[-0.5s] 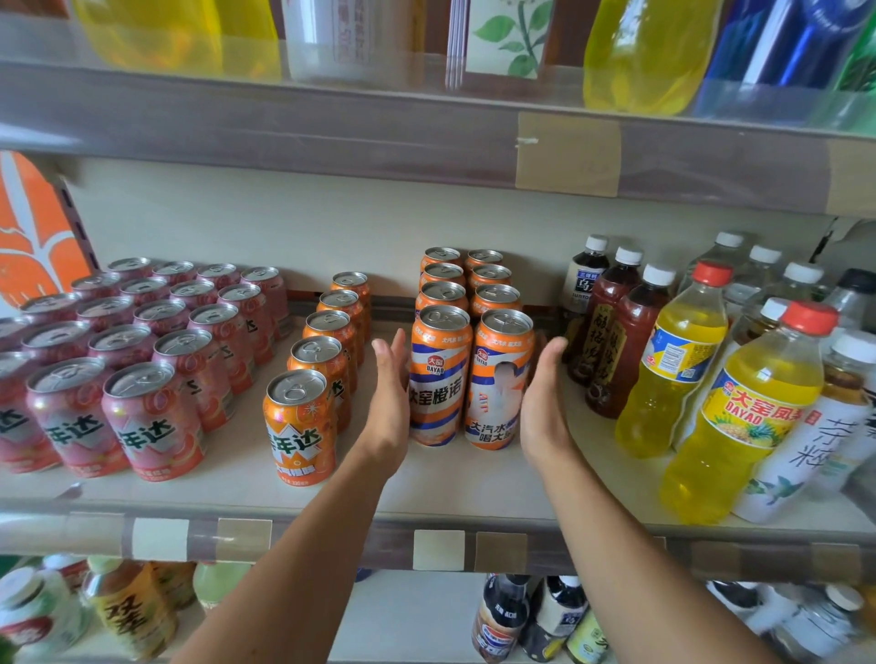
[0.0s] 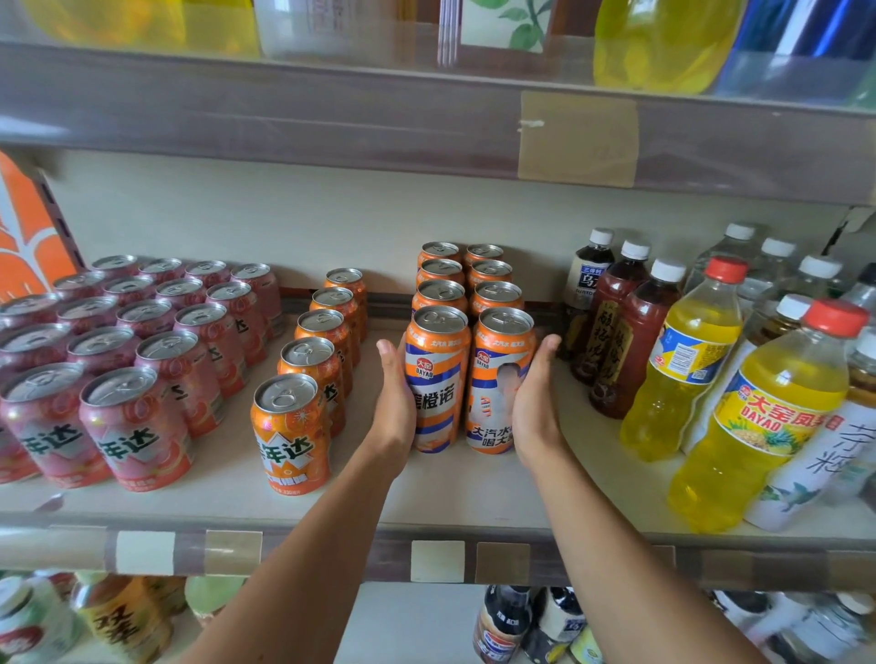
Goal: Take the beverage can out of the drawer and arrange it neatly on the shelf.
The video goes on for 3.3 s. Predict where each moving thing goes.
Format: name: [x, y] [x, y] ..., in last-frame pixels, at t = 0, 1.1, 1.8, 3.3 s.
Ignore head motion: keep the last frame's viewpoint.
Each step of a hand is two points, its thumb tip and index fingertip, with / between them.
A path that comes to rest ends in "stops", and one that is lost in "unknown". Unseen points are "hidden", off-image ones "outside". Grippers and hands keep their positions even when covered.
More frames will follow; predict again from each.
short orange Mirinda can: [292, 434] [292, 434] [292, 434] [274, 439]
left hand: [387, 342]/[444, 349] [464, 332]/[439, 280] [233, 328]/[284, 320] [301, 455]/[266, 361]
right hand: [543, 338]/[487, 334] [488, 336]/[499, 303] [311, 364]/[323, 323] [274, 363]/[305, 323]

